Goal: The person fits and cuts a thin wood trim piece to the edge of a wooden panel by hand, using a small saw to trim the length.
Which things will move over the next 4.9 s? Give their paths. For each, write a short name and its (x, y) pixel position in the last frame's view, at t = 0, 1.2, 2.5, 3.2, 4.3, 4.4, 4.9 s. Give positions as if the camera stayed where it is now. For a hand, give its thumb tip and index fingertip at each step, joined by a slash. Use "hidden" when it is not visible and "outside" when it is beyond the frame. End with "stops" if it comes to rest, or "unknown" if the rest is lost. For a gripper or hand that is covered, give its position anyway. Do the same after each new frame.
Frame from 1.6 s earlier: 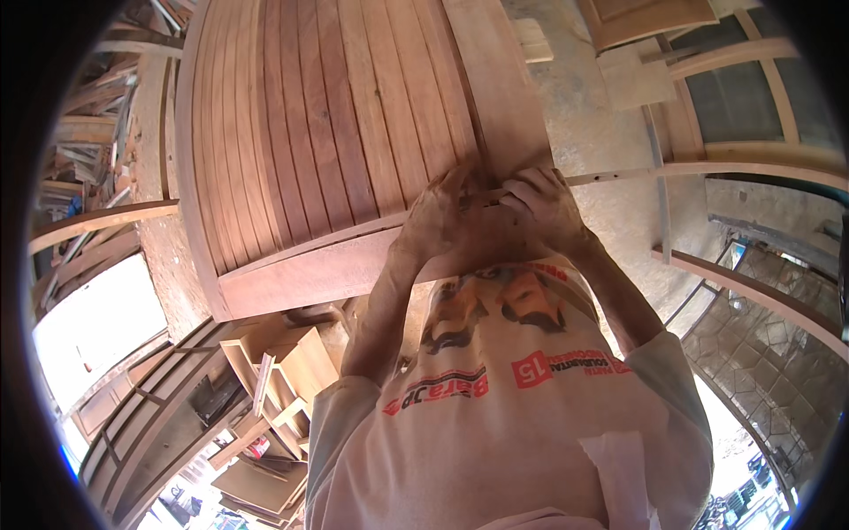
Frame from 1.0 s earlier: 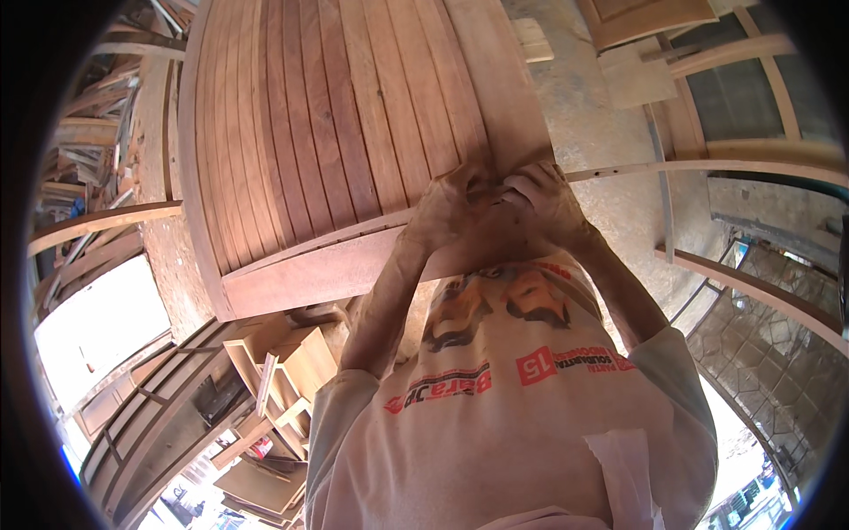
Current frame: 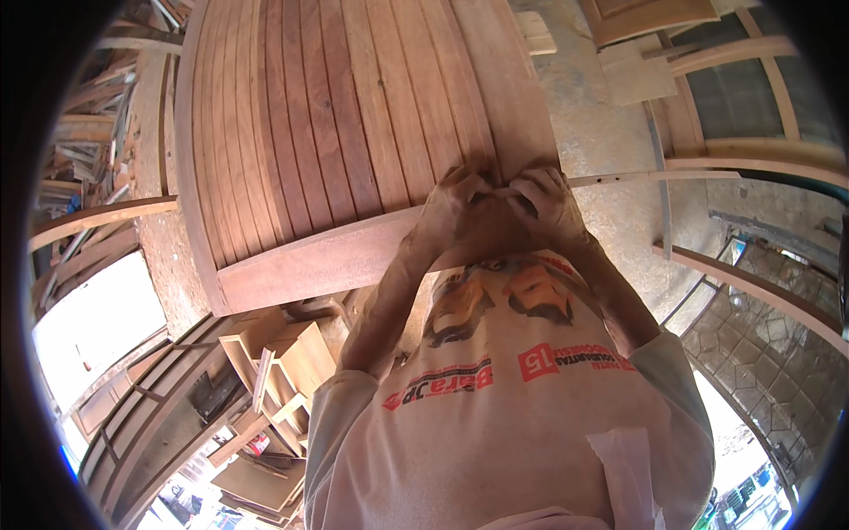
left hand: (489, 201)/(485, 190) (428, 222)/(405, 212) (491, 209)/(490, 178) (494, 212)/(487, 179) stops

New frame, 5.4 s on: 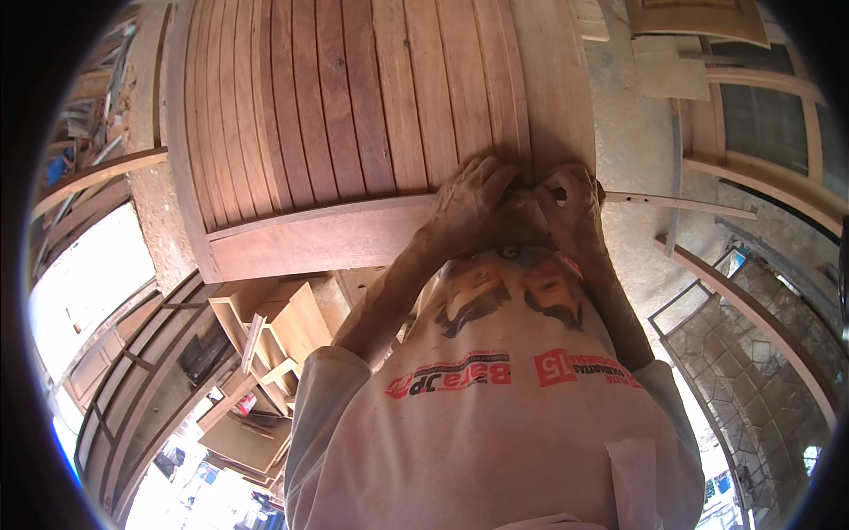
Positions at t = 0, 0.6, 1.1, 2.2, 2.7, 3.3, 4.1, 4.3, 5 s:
long thin wood trim strip: (424, 199) (427, 197) (427, 196) (428, 197) (425, 197) (431, 200) (534, 193) (531, 152) (537, 43)
left hand: (516, 203)/(515, 172) (520, 200)/(517, 171) (521, 202)/(517, 167) (523, 200)/(515, 185) (530, 198)/(510, 186) (541, 205)/(518, 200) (523, 198)/(505, 200) (515, 160)/(490, 172) (533, 55)/(515, 80)
right hand: (538, 192)/(544, 188) (545, 187)/(551, 184) (538, 191)/(546, 179) (600, 204)/(607, 188) (603, 205)/(614, 191) (607, 212)/(619, 199) (638, 214)/(672, 196) (647, 201)/(664, 179) (697, 142)/(698, 125)

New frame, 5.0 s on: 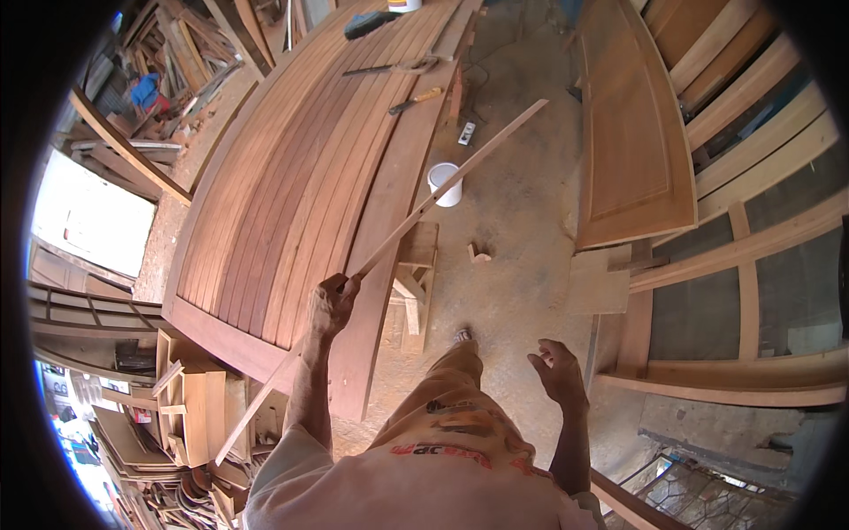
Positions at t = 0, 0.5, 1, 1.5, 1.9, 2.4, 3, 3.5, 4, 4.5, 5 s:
long thin wood trim strip: (369, 266) (414, 166) (434, 106) (425, 91) (423, 74) (439, 61) (449, 75) (446, 73) (444, 79) stops
hand saw with wooden handle: (395, 68) (395, 68) (395, 68) (395, 68) (396, 66) (481, 21) (480, 20) (482, 56) stops
left hand: (356, 276)/(347, 291) (402, 175)/(394, 196) (431, 104)/(427, 125) (430, 93)/(439, 110) (430, 74)/(442, 87) (441, 60)/(453, 70) (448, 70)/(457, 86) (446, 70)/(450, 86) (444, 73)/(446, 91) (441, 78)/(445, 94) (437, 78)/(441, 92)
right hand: (531, 358)/(542, 341) (569, 355)/(572, 361) (580, 200)/(583, 204) (443, 81)/(431, 67) (427, 68)/(418, 62) (516, 7)/(508, 12) (511, 10)/(500, 13) (517, 53)/(505, 51) (522, 61)/(509, 56) stops

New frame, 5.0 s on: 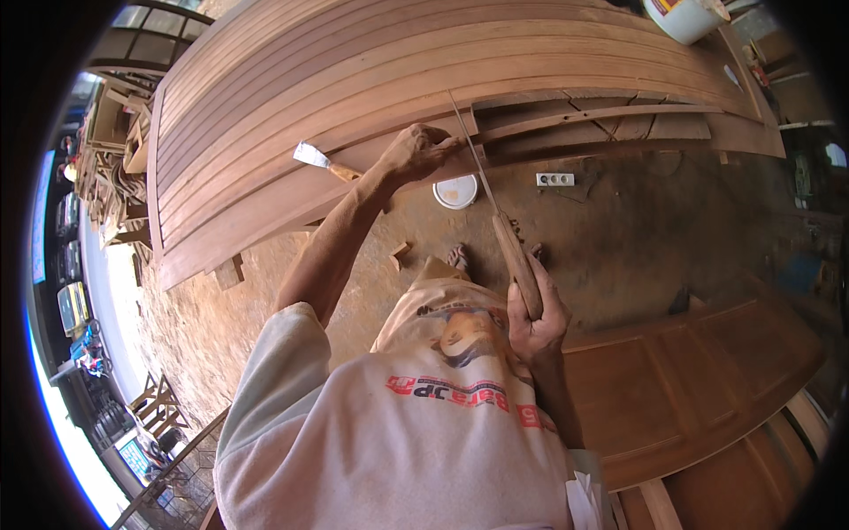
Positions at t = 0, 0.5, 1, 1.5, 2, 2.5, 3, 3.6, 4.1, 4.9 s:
long thin wood trim strip: (464, 143) (465, 143) (483, 142) (477, 137) stops
hand saw with wooden handle: (497, 215) (483, 175) (546, 187) (509, 199) (504, 203) (505, 205) (499, 185) (492, 170) (491, 161) (490, 161)
left hand: (458, 139)/(449, 155) (463, 140)/(444, 154) (472, 154)/(467, 146) (470, 149)/(465, 142) (473, 134)/(457, 145) (471, 135)/(459, 144) (472, 134)/(461, 145) (474, 137)/(460, 148) (481, 137)/(463, 149) (472, 131)/(458, 144)
right hand: (518, 288)/(531, 255) (504, 248)/(514, 219) (566, 285)/(573, 245) (529, 271)/(543, 242) (515, 271)/(532, 239) (518, 271)/(535, 237) (515, 246)/(530, 216) (505, 231)/(522, 200) (505, 224)/(519, 193) (505, 232)/(519, 204)

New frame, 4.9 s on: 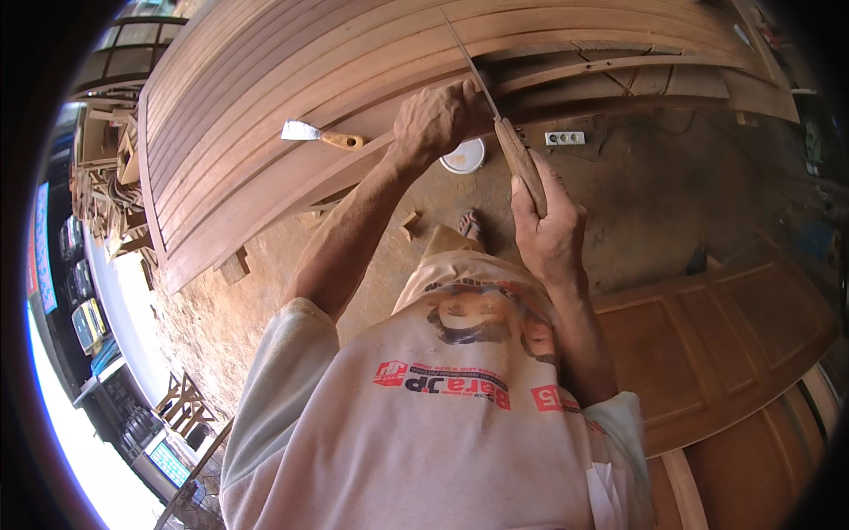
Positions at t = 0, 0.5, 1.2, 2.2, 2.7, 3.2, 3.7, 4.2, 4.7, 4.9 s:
long thin wood trim strip: (478, 94) (486, 93) (479, 96) (480, 100) (484, 93) (489, 94) (481, 96) (483, 95) (482, 92) (373, 148)
hand saw with wooden handle: (499, 121) (513, 132) (515, 147) (519, 151) (506, 108) (498, 99) (497, 102) (500, 104) (498, 101) (560, 217)
left hand: (475, 90)/(461, 105) (481, 85)/(468, 104) (476, 92)/(464, 93) (481, 81)/(471, 108) (487, 81)/(475, 110) (486, 76)/(478, 108) (481, 78)/(471, 113) (480, 74)/(468, 109) stops
right hand: (522, 197)/(535, 165) (530, 193)/(543, 163) (542, 213)/(548, 183) (546, 213)/(555, 180) (533, 183)/(540, 155) (531, 145)/(535, 121) (529, 154)/(537, 135) (530, 166)/(537, 141) (525, 161)/(531, 139) (574, 270)/(585, 242)

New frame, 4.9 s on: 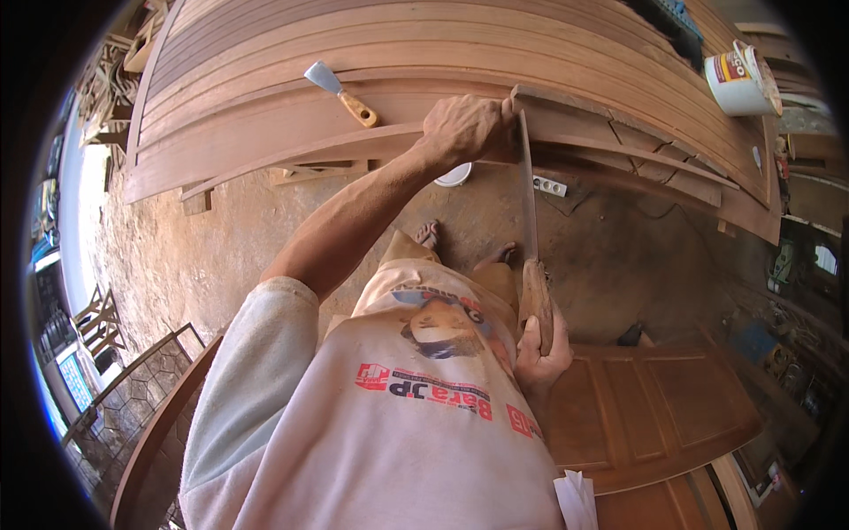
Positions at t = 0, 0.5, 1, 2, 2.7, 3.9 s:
long thin wood trim strip: (378, 134) (354, 140) (365, 223) (477, 348) (476, 204) (524, 140)
hand saw with wooden handle: (532, 260) (603, 143) (578, 38) stops
short wood trim offcut: (637, 154) (637, 154) (637, 154) (725, 130) (680, 96) (680, 96)
left hand: (508, 101)/(480, 125) (519, 125)/(492, 130) (556, 229)/(529, 218) (607, 261)/(583, 260) (664, 201)/(659, 187) (514, 132)/(524, 88)
right hand: (529, 310)/(546, 289) (608, 207)/(622, 186) (593, 77)/(597, 53) (704, 116)/(708, 104) (594, 205)/(585, 190) (618, 144)/(593, 145)

